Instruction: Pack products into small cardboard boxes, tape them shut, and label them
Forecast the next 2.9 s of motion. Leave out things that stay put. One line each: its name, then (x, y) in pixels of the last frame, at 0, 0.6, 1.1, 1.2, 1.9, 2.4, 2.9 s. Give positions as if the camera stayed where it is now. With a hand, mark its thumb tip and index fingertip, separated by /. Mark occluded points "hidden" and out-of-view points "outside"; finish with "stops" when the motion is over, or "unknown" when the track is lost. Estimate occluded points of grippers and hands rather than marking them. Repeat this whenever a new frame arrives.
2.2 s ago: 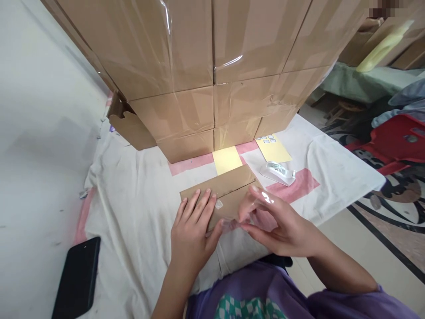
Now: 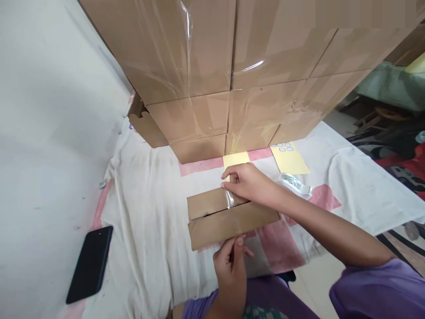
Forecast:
small cardboard box: (227, 219) (234, 215) (235, 215) (235, 216) (238, 213) (243, 216) (248, 208)
strip of clear tape: (233, 211) (232, 210) (232, 213) (232, 213) (229, 202) stops
left hand: (237, 236)/(246, 238) (239, 238)/(247, 239) (239, 238)/(246, 239) (239, 238)/(246, 239) (261, 251)/(256, 234) (243, 231)/(244, 219) (242, 231)/(240, 208)
right hand: (222, 184)/(222, 182) (228, 184)/(219, 179) (225, 189)/(221, 182) (226, 185)/(224, 178) (229, 188)/(229, 193) (231, 189)/(227, 189) (281, 177)/(275, 177)

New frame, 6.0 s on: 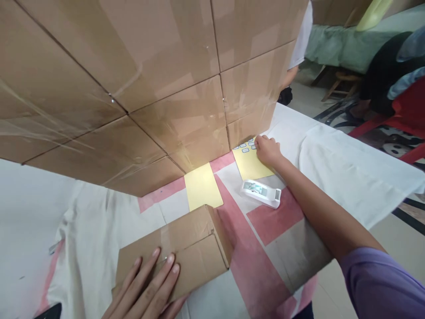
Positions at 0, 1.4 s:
small blue-bordered label sticker: (256, 141) (218, 231)
left hand: (175, 286)/(178, 265) (172, 279)/(164, 237)
right hand: (259, 145)/(255, 145) (218, 238)/(221, 228)

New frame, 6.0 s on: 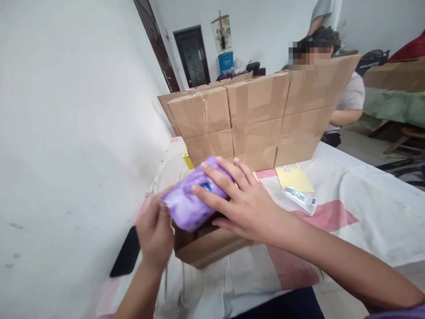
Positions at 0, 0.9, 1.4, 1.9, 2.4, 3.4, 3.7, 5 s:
small cardboard box: hidden (215, 241) (218, 234) (215, 215) (214, 219) (239, 248) (242, 253) (239, 243)
purple tissue pack: (198, 195) (205, 216) (213, 229) (213, 219) (205, 222) (233, 278) (233, 278) hidden
right hand: (216, 218)/(196, 193) (217, 211)/(218, 184) (210, 213)/(203, 208) (209, 201)/(211, 207) (211, 207)/(212, 207) (217, 215)/(216, 214) (234, 221)/(234, 209) (309, 198)/(310, 201)

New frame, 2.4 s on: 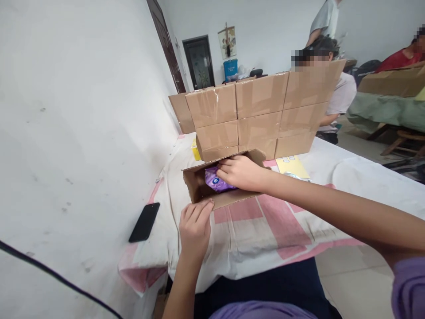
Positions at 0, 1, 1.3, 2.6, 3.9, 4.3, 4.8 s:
small cardboard box: (224, 183) (244, 209) (247, 207) stops
purple tissue pack: (219, 179) (242, 209) (242, 209) hidden hidden hidden hidden
left hand: (205, 213)/(216, 205) (222, 227)/(232, 221) (223, 227)/(226, 215) (238, 214)/(233, 197) stops
right hand: (223, 174)/(222, 177) (225, 187)/(224, 187) (241, 184)/(240, 176) (305, 181)/(305, 183) (311, 185)/(313, 182) (312, 186)/(315, 182) (314, 186)/(315, 185)

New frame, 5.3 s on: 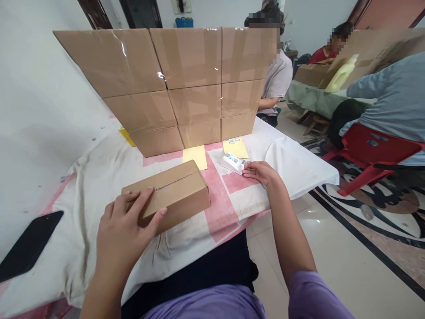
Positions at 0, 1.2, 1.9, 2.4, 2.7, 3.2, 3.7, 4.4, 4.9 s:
small cardboard box: (167, 197) (161, 196) (161, 197) (154, 201) (167, 192) (169, 187) (171, 188) stops
strip of clear tape: hidden hidden (245, 173) (238, 176) (186, 175) (175, 175) (170, 174) (172, 179) (179, 179)
left hand: (160, 207)/(151, 189) (160, 203)/(148, 191) (163, 202)/(148, 192) (139, 230)/(142, 200) (165, 235)/(159, 195) (190, 220)/(169, 188) (195, 213)/(173, 186) (187, 214)/(176, 188) (186, 216)/(176, 191)

